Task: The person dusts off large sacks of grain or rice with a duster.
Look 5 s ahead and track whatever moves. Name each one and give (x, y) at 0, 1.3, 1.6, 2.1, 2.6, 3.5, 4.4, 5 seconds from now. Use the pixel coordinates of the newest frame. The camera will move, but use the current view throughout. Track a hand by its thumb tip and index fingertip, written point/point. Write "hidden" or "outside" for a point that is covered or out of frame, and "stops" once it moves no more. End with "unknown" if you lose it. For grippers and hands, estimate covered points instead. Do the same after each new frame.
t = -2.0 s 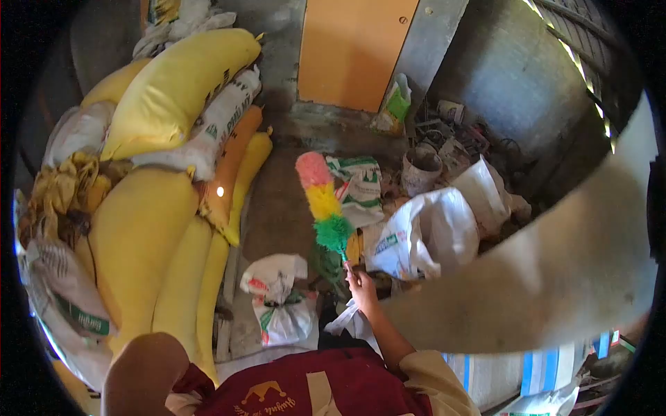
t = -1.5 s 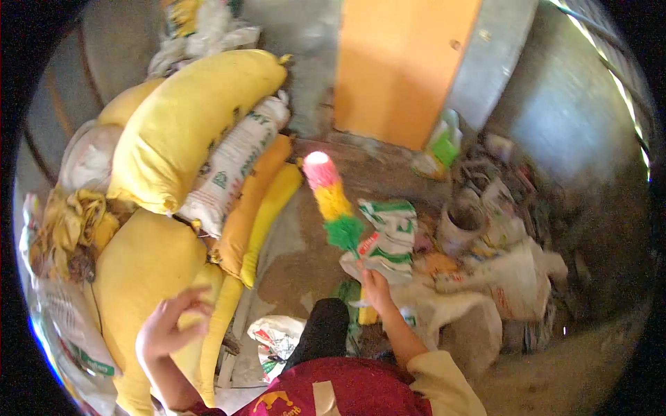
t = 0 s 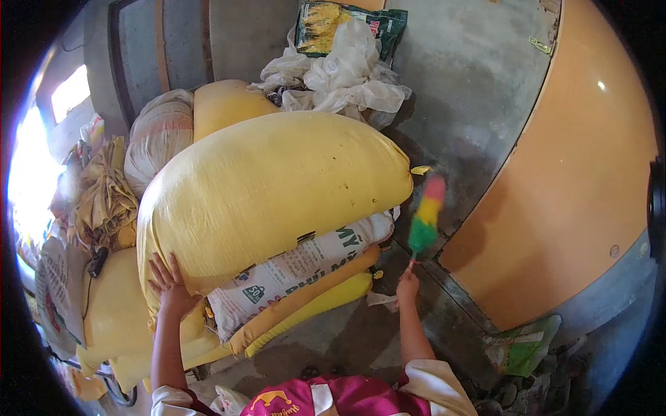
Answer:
pink, yellow and green feather duster: (428, 212) (191, 205) (369, 123) (325, 111) (351, 115) (129, 255) (338, 193) (337, 265)
right hand: (407, 268)/(401, 276) (305, 204)/(285, 194) (399, 136)/(403, 139) (368, 113)/(356, 109) (381, 114)/(390, 118) (214, 264)/(193, 254) (343, 277)/(343, 273) (373, 313)/(377, 315)

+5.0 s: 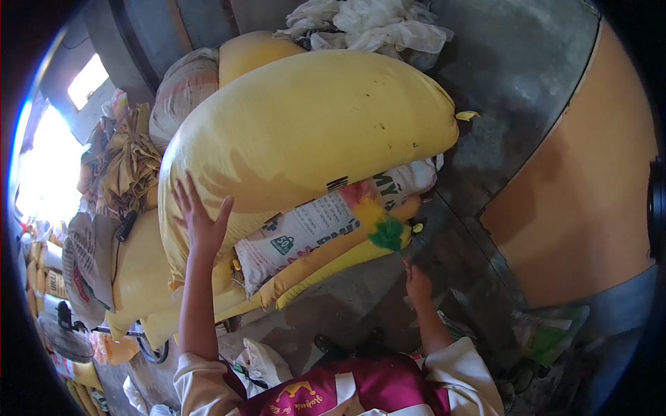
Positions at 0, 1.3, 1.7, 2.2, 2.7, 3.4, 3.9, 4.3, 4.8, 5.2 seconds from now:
pink, yellow and green feather duster: (373, 215) (459, 225) (450, 232) (408, 217) (346, 251) (287, 132) (151, 205) (164, 233) (135, 264) (145, 322)
left hand: (228, 199)/(186, 174) (285, 141)/(265, 113) (283, 141)/(264, 113) (282, 142)/(265, 116) (282, 143)/(261, 119) (297, 264)/(288, 249) (200, 272)/(208, 270) (186, 299)/(195, 300) (170, 315)/(178, 316) (178, 344)/(186, 345)
right hand: (407, 272)/(411, 274) (439, 270)/(435, 276) (438, 274)/(436, 281) (420, 279)/(421, 286) (396, 289)/(402, 291) (325, 236)/(323, 238) (249, 153)/(253, 144) (280, 99)/(288, 85) (283, 98)/(288, 86) (285, 95)/(290, 83)

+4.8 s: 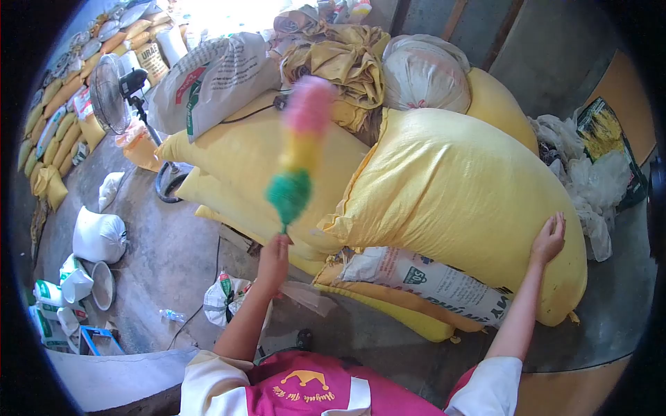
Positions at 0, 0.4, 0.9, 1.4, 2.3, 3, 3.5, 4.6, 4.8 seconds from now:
pink, yellow and green feather duster: (301, 154) (220, 191) (334, 252) (329, 208) (307, 146) (293, 260) (321, 273) (568, 312) (528, 268)
left hand: (283, 236)/(286, 242) (230, 244)/(233, 250) (292, 285)/(287, 286) (299, 251)/(293, 257) (291, 193)/(289, 198) (241, 286)/(235, 287) (271, 308)/(265, 309) (498, 242)/(507, 217) (498, 240)/(506, 213)
right hand: (552, 218)/(558, 212) (554, 217)/(559, 211) (553, 218)/(559, 213) (554, 218)/(560, 212) (555, 219)/(559, 213) (554, 221)/(558, 215) (551, 223)/(558, 217) (513, 360)/(508, 356) (506, 348)/(501, 348)

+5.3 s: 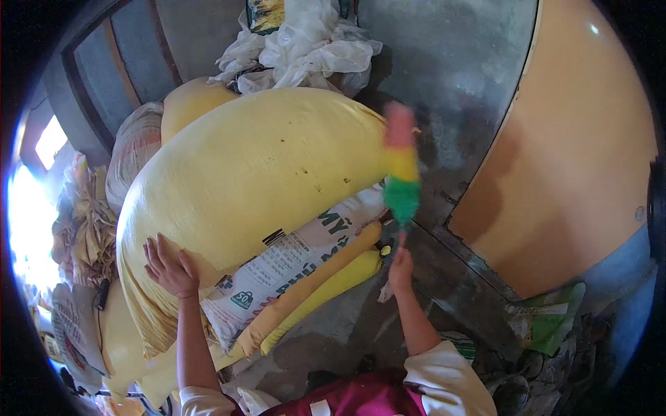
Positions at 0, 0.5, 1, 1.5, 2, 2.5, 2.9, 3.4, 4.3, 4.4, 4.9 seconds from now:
pink, yellow and green feather duster: (401, 166) (400, 213) (386, 228) (411, 239) (398, 242) (354, 247) (360, 244) (343, 260) (207, 412) outside outside
left hand: (180, 251)/(156, 236) (180, 250)/(156, 235) (180, 251)/(157, 235) (180, 251)/(156, 237) (179, 251)/(156, 237) (178, 252)/(155, 238) (179, 253)/(155, 238) (180, 254)/(155, 241) outside outside outside
right hand: (400, 248)/(396, 254) (393, 280)/(390, 289) (393, 291)/(392, 293) (410, 298)/(410, 294) (394, 304)/(396, 304) (377, 311)/(376, 303) (381, 311)/(383, 310) (382, 321)/(384, 319) outside/(270, 414) outside outside

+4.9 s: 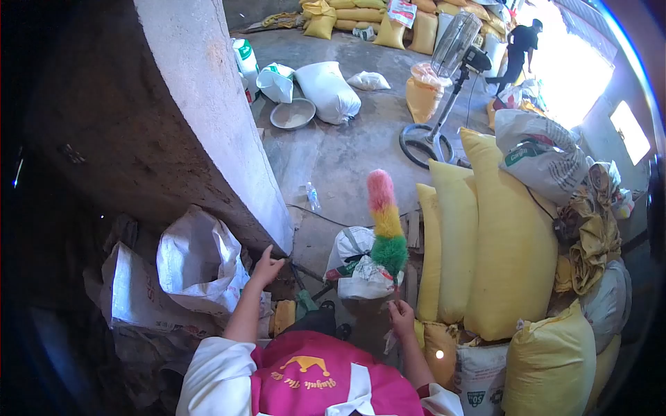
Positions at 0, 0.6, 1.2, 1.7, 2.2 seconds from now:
pink, yellow and green feather duster: (386, 224) (373, 160) (351, 66) (372, 58) (357, 42)
left hand: (282, 262)/(268, 246) (301, 197)/(299, 202) (293, 100)/(286, 104) (319, 68)/(314, 73) (319, 72)/(311, 79)
right hand: (391, 303)/(389, 306) (388, 221)/(384, 226) (362, 97)/(359, 101) (383, 79)/(380, 83) (376, 53)/(376, 58)

